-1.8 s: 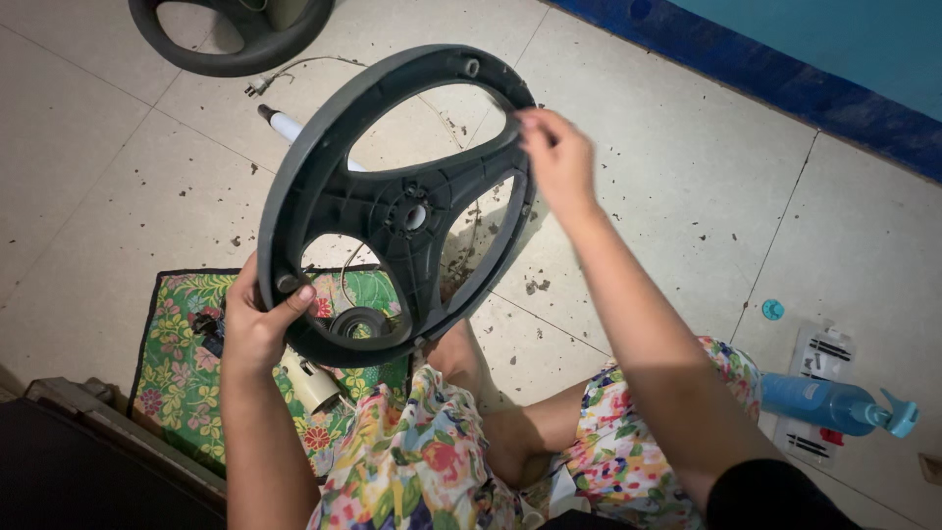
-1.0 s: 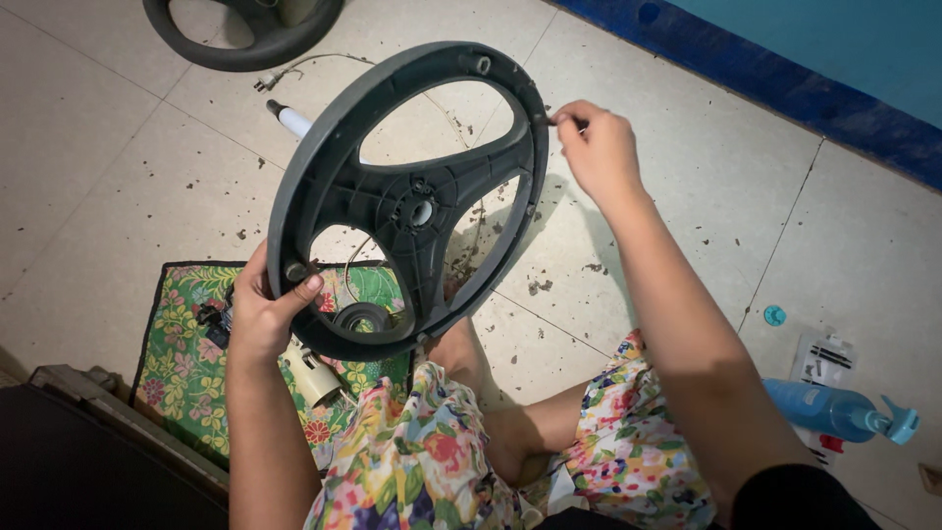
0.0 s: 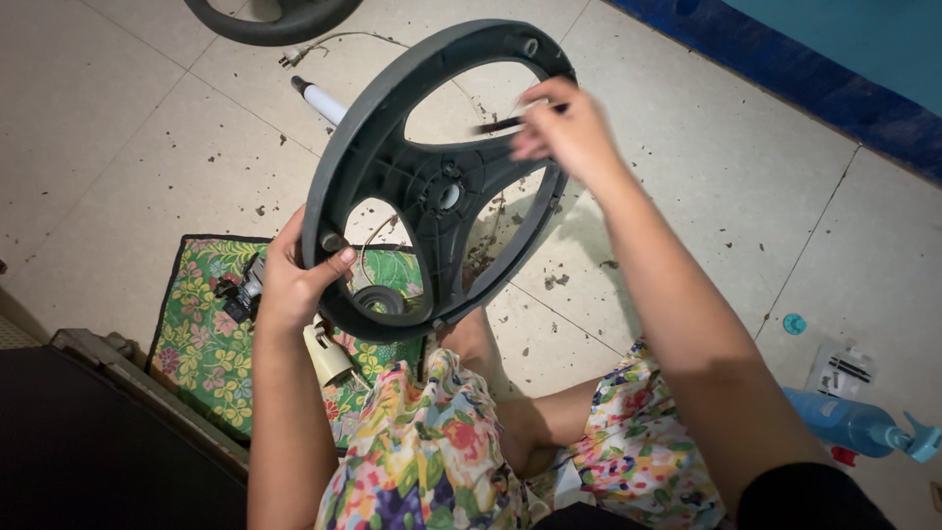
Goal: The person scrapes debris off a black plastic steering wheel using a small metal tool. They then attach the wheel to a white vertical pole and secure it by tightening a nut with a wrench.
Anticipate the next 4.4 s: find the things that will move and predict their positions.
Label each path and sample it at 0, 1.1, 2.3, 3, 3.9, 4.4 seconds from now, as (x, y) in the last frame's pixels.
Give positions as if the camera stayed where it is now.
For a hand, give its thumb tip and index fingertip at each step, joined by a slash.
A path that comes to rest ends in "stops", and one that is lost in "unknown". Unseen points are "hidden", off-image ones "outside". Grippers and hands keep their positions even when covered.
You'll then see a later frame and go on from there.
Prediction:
black three-spoke plastic wheel with white pole: (440, 188) (454, 181) stops
small thin black brush tool: (518, 119) (571, 191) (505, 239) (517, 271) (505, 295) (617, 221)
left hand: (354, 252)/(339, 208) (377, 233)/(355, 172) (395, 226)/(369, 170) stops
right hand: (533, 113)/(520, 103) (572, 203)/(562, 188) (509, 245)/(508, 238) (520, 268)/(516, 270) (510, 291)/(505, 295) (652, 235)/(639, 227)

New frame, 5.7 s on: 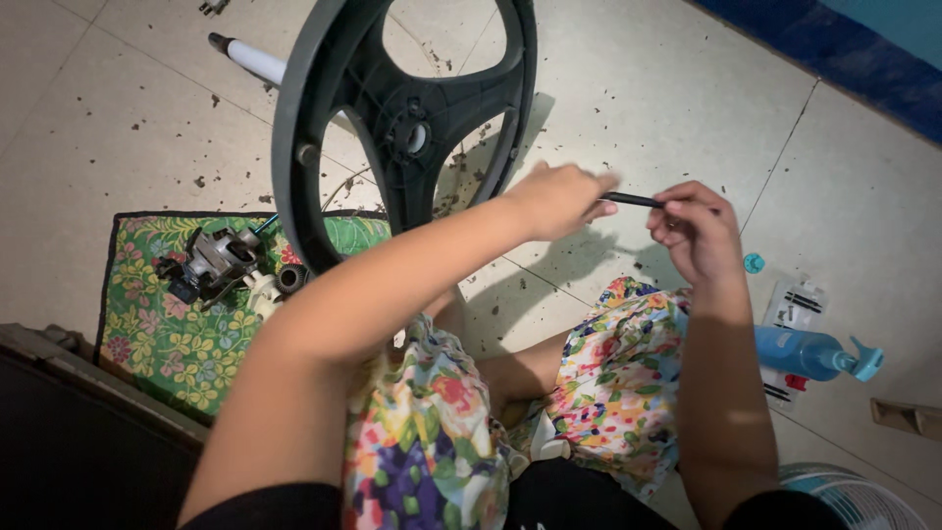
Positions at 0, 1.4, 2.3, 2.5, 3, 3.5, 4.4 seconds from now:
small thin black brush tool: (642, 200) (513, 136) (511, 119) (469, 127) (487, 133) (457, 138) (465, 113)
left hand: (610, 213)/(602, 196) (298, 104)/(274, 38) (288, 105)/(268, 36) (295, 103)/(274, 36) stops
right hand: (677, 205)/(664, 199) (513, 141)/(507, 131) (500, 114)/(486, 106) (464, 122)/(456, 110) (475, 125)/(466, 117) (447, 134)/(439, 127) (448, 114)/(437, 110)

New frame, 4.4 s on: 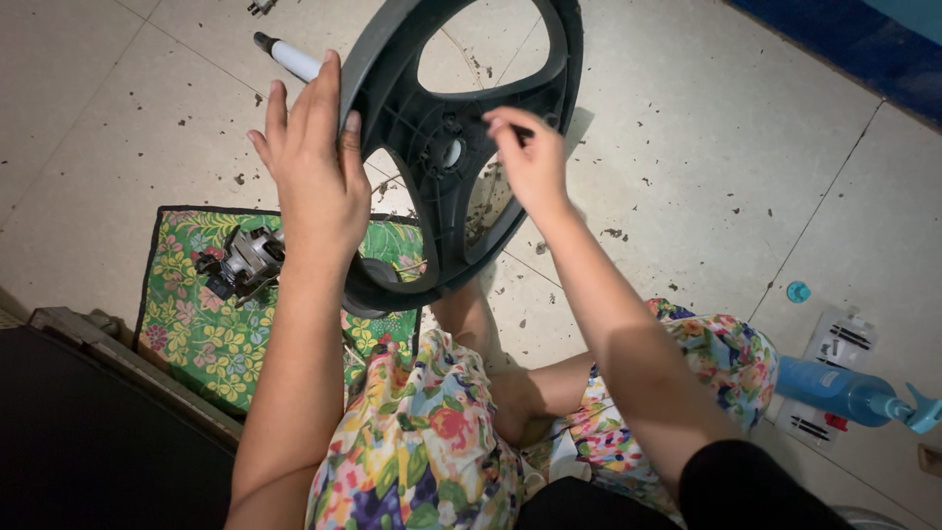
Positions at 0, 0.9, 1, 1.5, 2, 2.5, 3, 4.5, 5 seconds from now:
small thin black brush tool: (509, 128) (486, 102) (453, 104) (529, 114) (474, 51) (541, 28) (511, 75) (488, 298) (493, 300)
left hand: (353, 119)/(336, 57) (352, 123)/(335, 61) (352, 123)/(334, 61) (348, 125)/(327, 64) (344, 121)/(325, 63) (331, 122)/(325, 65) (339, 121)/(333, 75) (354, 119)/(349, 86) (348, 136)/(345, 90)
right hand: (492, 129)/(481, 125) (502, 112)/(488, 102) (482, 132)/(465, 120) (541, 102)/(527, 99) (499, 20)/(487, 29) (560, 9)/(535, 21) (533, 69)/(507, 60) (482, 302)/(475, 295) (488, 300)/(481, 296)

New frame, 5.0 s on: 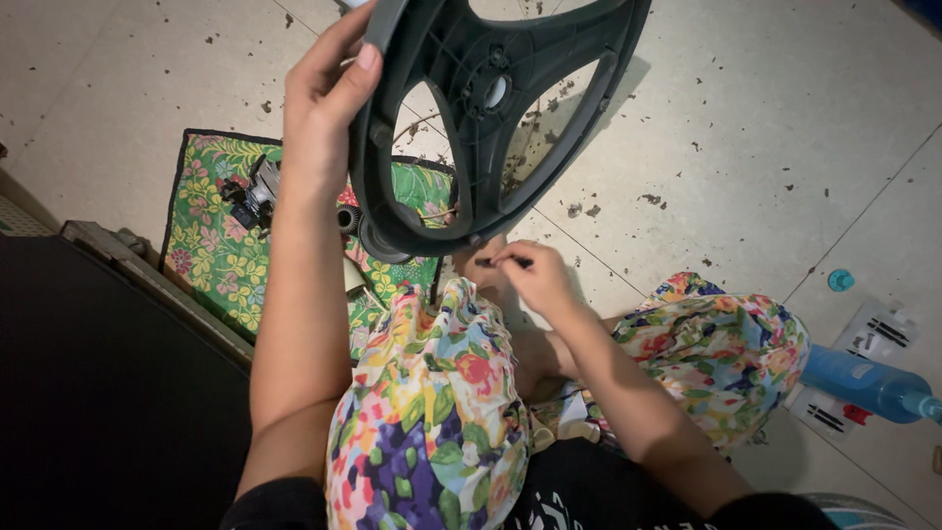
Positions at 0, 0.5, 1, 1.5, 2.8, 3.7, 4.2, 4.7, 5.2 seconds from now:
small thin black brush tool: (505, 261) (578, 211) (620, 142) (596, 128) (563, 169) (601, 114) (600, 127) (600, 85) (572, 103)
left hand: (373, 57)/(372, 6) (387, 158)/(369, 130) (356, 134)/(353, 122) (366, 133)/(358, 121) (365, 133)/(359, 119) (359, 136)/(354, 128) (358, 140)/(353, 127) (360, 141)/(353, 130) (361, 143)/(355, 137)
right hand: (500, 259)/(493, 255) (583, 214)/(575, 205) (619, 141)/(617, 133) (596, 135)/(588, 122) (565, 175)/(553, 164) (609, 119)/(600, 111) (591, 133)/(571, 125) (598, 88)/(591, 71) (571, 107)/(563, 99)

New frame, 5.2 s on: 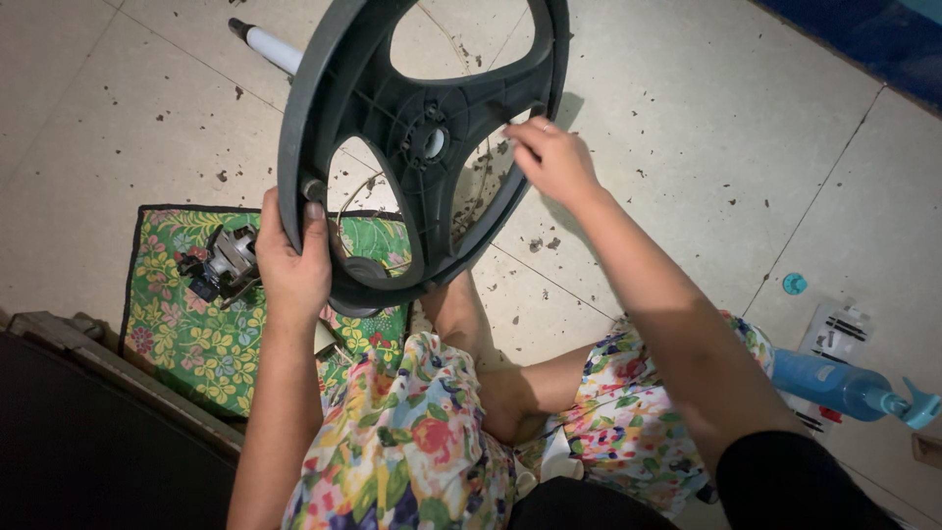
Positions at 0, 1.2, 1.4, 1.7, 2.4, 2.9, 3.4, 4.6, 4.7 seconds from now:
small thin black brush tool: (521, 143) (538, 148) (534, 149) (540, 153) (549, 169) (541, 156) (536, 151) (538, 202) (524, 221)
left hand: (317, 204)/(311, 199) outside outside outside (345, 53)/outside (344, 52)/outside (341, 47)/outside (339, 50)/outside (339, 46)/outside
right hand: (520, 147)/(512, 139) (532, 149)/(527, 144) (527, 153)/(518, 147) (534, 155)/(524, 150) (552, 153)/(547, 162) (530, 161)/(516, 164) (524, 151)/(513, 147) (525, 211)/(519, 206) (519, 230)/(509, 230)

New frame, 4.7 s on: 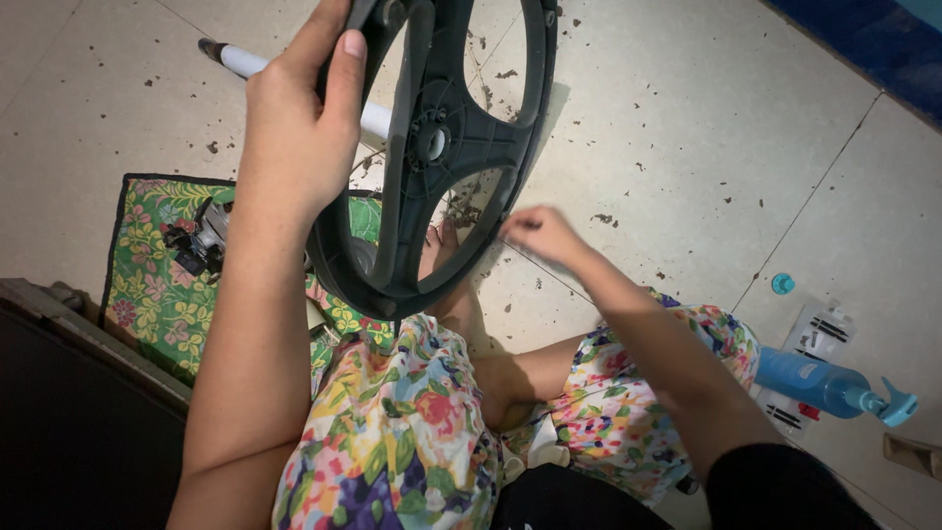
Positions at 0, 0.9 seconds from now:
small thin black brush tool: (518, 224) (519, 250)
left hand: (351, 38)/outside (356, 38)/(358, 10)
right hand: (512, 232)/(502, 232) (528, 246)/(519, 237)

